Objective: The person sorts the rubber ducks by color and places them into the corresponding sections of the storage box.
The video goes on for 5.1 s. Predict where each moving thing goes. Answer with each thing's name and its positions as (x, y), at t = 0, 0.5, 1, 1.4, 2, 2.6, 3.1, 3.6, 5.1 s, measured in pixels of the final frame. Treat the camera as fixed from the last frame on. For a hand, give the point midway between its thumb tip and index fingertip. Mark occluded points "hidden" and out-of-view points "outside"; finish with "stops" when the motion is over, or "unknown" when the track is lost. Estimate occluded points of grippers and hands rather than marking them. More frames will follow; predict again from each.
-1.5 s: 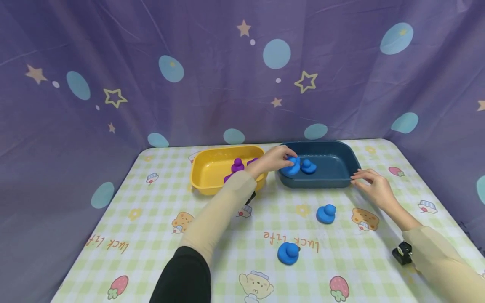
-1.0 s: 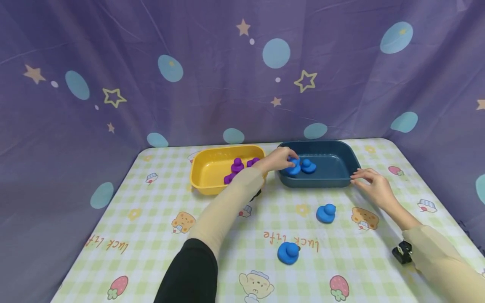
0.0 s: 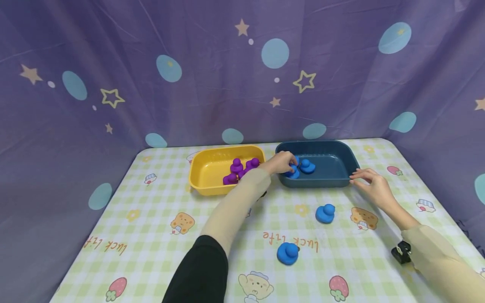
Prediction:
left hand: (291, 168) (292, 170) (293, 167) (296, 173) (294, 194) (290, 221) (291, 239) (291, 247) (291, 252)

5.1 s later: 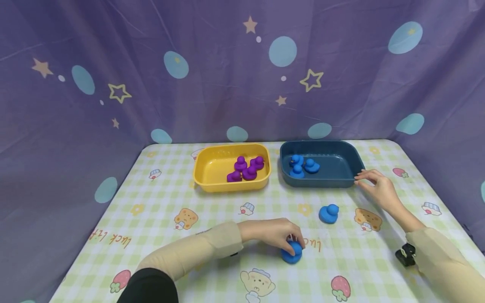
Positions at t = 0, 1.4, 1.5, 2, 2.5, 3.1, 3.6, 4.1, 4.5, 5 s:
blue rubber duck: (292, 252) (303, 202) (303, 198) (305, 182) (309, 170) (311, 168) (313, 172) stops
left hand: (294, 251) (304, 201) (304, 197) (305, 179) (309, 167) (314, 166) (315, 171) stops

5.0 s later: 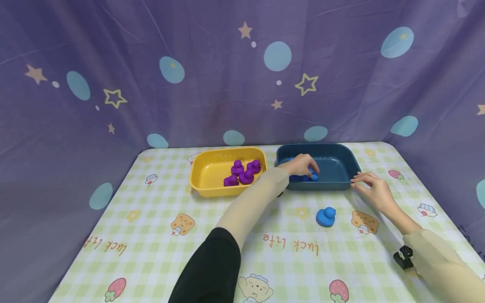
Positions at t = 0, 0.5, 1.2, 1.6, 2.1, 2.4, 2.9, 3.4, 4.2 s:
left hand: (311, 175) (314, 173) (321, 190) (324, 200) (327, 207) (327, 210) stops

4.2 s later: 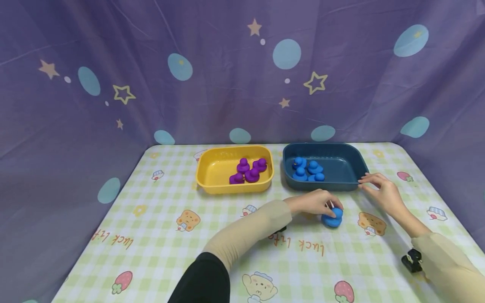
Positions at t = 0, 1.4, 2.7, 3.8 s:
blue rubber duck: (332, 217) (337, 191) (339, 168) (348, 179)
left hand: (334, 214) (338, 187) (340, 164) (331, 168)

